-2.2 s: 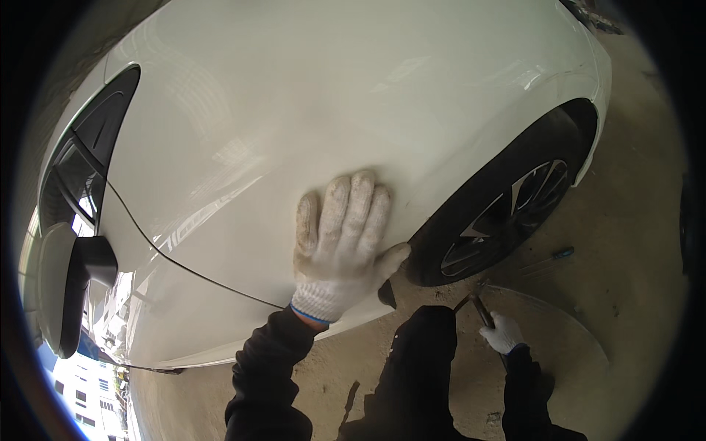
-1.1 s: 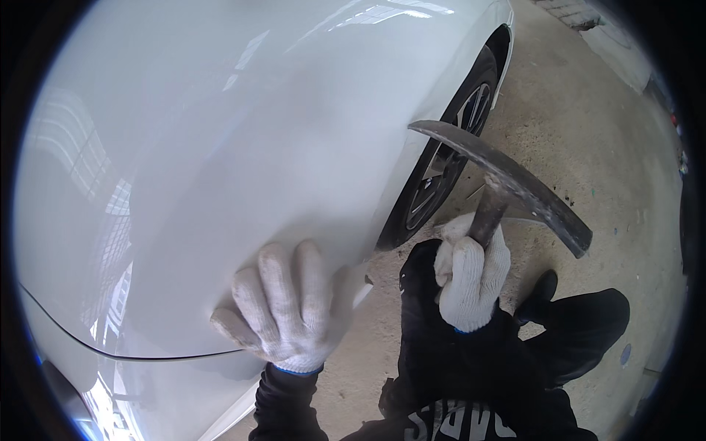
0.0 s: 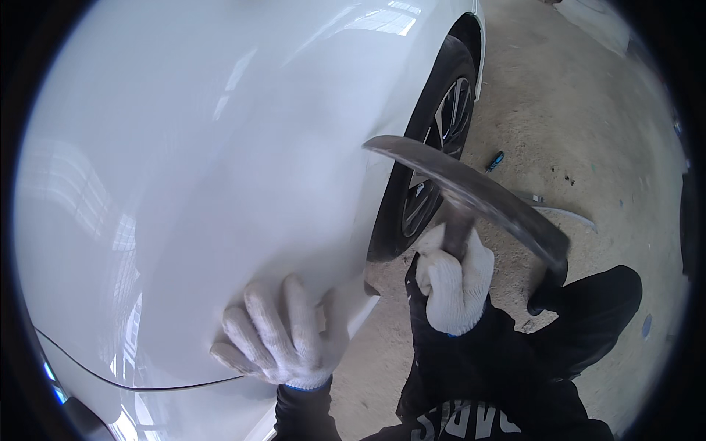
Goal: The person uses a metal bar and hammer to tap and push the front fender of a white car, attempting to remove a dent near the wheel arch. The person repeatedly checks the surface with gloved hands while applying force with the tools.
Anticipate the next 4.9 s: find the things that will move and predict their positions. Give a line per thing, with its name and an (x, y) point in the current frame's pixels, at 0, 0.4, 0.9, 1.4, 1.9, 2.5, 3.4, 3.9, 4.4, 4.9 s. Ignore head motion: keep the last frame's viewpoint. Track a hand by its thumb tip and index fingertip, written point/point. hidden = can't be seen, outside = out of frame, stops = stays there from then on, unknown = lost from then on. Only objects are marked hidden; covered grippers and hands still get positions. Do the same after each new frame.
pick hammer: (461, 212) (456, 207) (465, 192) (462, 180) (526, 161) (470, 188) (432, 209) (371, 233) (406, 227) (424, 225)
left hand: (317, 296)/(284, 279) (316, 301)/(287, 279) (320, 298)/(289, 283) (313, 298)/(282, 284) (348, 300)/(322, 288) (355, 184)/(354, 112) (336, 216)/(311, 155) (312, 221)/(321, 149) (323, 214)/(323, 150) (323, 219)/(330, 150)
right hand: (445, 252)/(434, 244) (443, 241)/(431, 238) (443, 234)/(431, 236) (439, 222)/(431, 223) (519, 180)/(500, 188) (471, 202)/(453, 214) (438, 217)/(413, 226) (382, 252)/(362, 264) (392, 243)/(381, 259) (424, 225)/(412, 242)

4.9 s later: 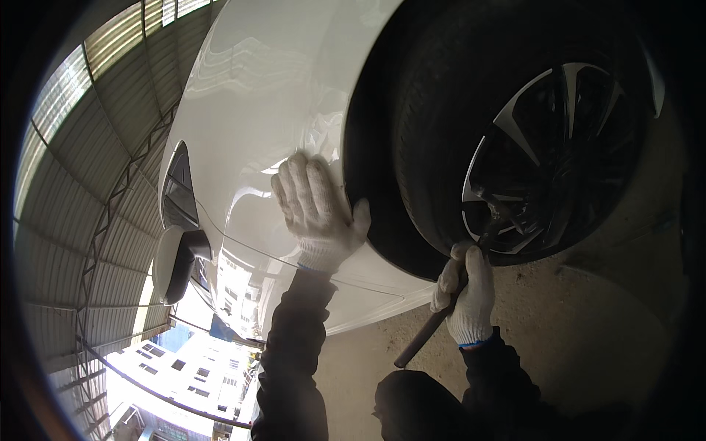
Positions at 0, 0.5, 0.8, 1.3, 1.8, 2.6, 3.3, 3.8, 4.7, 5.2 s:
pick hammer: (482, 243) (554, 277) (565, 245) (485, 136) (466, 99) (549, 172) (658, 291) (478, 257) (392, 233) (499, 234)
left hand: (365, 193)/(324, 154) (425, 101)/(392, 25) (389, 159)/(352, 98) (376, 125)/(313, 70) (371, 128)/(315, 83) (381, 118)/(320, 63) (412, 174)/(370, 128) (389, 197)/(346, 161) (384, 201)/(341, 172) (403, 224)/(377, 196)
right hand: (480, 242)/(458, 250) (576, 257)/(553, 266) (569, 246)/(541, 247) (498, 163)/(499, 161) (502, 131)/(500, 131) (510, 163)/(518, 152) (662, 267)/(655, 268) (477, 258)/(485, 252) (416, 236)/(437, 232) (490, 237)/(489, 247)

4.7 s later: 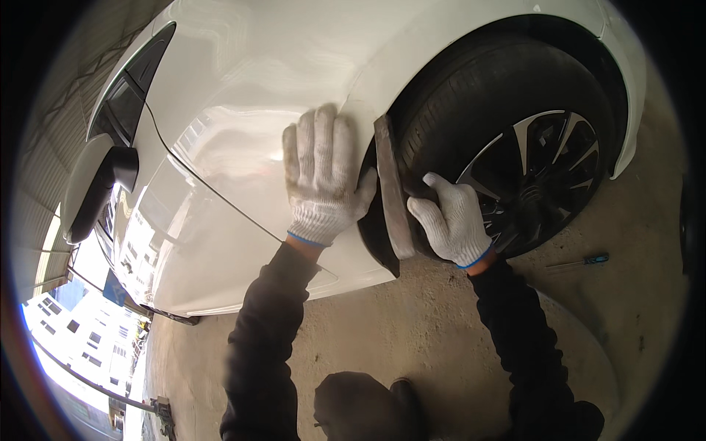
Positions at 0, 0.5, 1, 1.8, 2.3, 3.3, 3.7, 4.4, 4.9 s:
pick hammer: (403, 190) (493, 221) (524, 296) (494, 306) (462, 302) stops
left hand: (363, 163)/(343, 113) (368, 196)/(357, 156) (456, 77)/(479, 5) (556, 48)/(596, 29) (480, 139)/(463, 89) (378, 167)/(394, 156) (302, 167)/(251, 149) (324, 207)/(314, 202) (319, 205)/(321, 213)
right hand: (411, 204)/(421, 207) (466, 224)/(458, 235) (512, 285)/(518, 288) (483, 300)/(489, 310) (514, 146)/(488, 146) (557, 25)/(525, 41) (563, 57)/(505, 56) (465, 140)/(459, 139) (596, 53)/(512, 47)

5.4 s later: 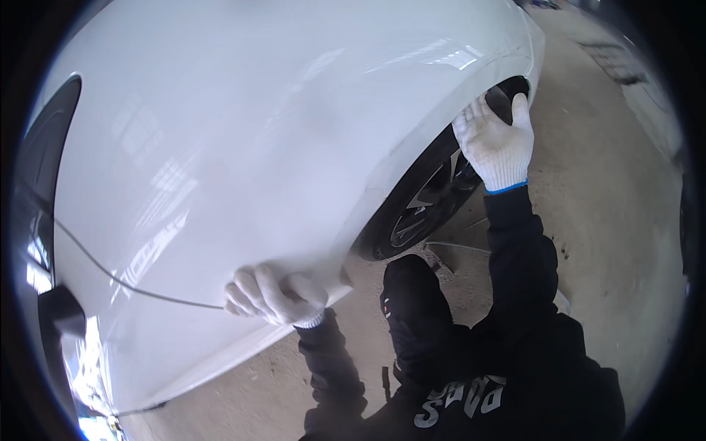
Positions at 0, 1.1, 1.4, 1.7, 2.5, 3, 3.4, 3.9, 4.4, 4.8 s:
long curved metal bar: (477, 249) hidden hidden hidden hidden hidden (499, 254) (453, 257) (468, 264) (522, 217)
left hand: (288, 279)/(259, 260) (421, 161)/(410, 110) (434, 149)/(407, 100) (421, 144)/(402, 105) (469, 144)/(417, 86) (478, 108)/(423, 62) (452, 192)/(407, 137) (338, 201)/(342, 161) (380, 137)/(433, 79) (450, 191)/(440, 149)
right hand: (523, 93)/(469, 82) (481, 76)/(428, 76) (483, 90)/(444, 80) (484, 84)/(426, 76) (497, 80)/(451, 71) (522, 151)/(498, 151) (515, 269)/(516, 261) (504, 274)/(507, 272) (508, 307)/(511, 302) (547, 288)/(553, 293)

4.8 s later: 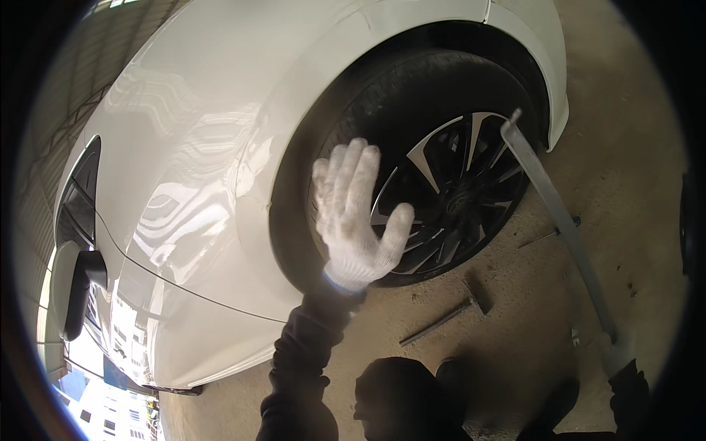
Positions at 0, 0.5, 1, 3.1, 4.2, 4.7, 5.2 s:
long curved metal bar: (568, 229) (444, 199) (421, 188) (673, 254) (470, 243) (437, 202) (402, 213)
left hand: (393, 194)/(356, 143) (342, 107)/(342, 93) (333, 91)/(331, 76) (666, 271)/(664, 243) (350, 235)/(309, 213) (335, 222)/(285, 199) (294, 203)/(274, 188)
right hand: (603, 329)/(609, 336) (519, 289)/(533, 291) (481, 277)/(489, 279) (685, 227)/(684, 215) (570, 306)/(576, 322) (555, 282)/(560, 294) (530, 271)/(543, 287)

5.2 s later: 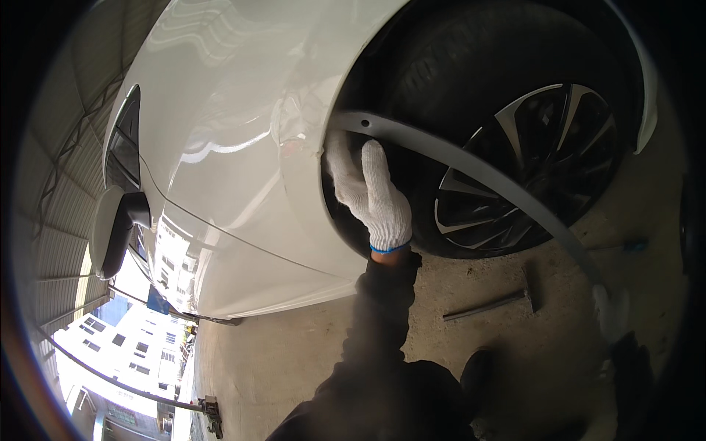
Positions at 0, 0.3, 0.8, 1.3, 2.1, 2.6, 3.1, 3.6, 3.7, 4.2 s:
long curved metal bar: (491, 179) (477, 160) (477, 154) (487, 155) (482, 158) (472, 164) (476, 159) (479, 162) (481, 161) (486, 156)
left hand: (370, 142)/(348, 122) (364, 135)/(346, 122) (364, 129)/(350, 115) (349, 109)/(372, 120) (354, 117)/(365, 123) (350, 121)/(356, 124) (362, 123)/(352, 117) (361, 125)/(356, 123) (360, 125)/(359, 126) (370, 122)/(368, 127)
right hand: (597, 285)/(602, 309) (583, 261)/(590, 279) (588, 249)/(593, 253) (587, 250)/(597, 261) (581, 253)/(589, 263) (577, 263)/(582, 268) (585, 257)/(593, 266) (574, 246)/(584, 259) (576, 248)/(589, 260) (589, 249)/(598, 258)

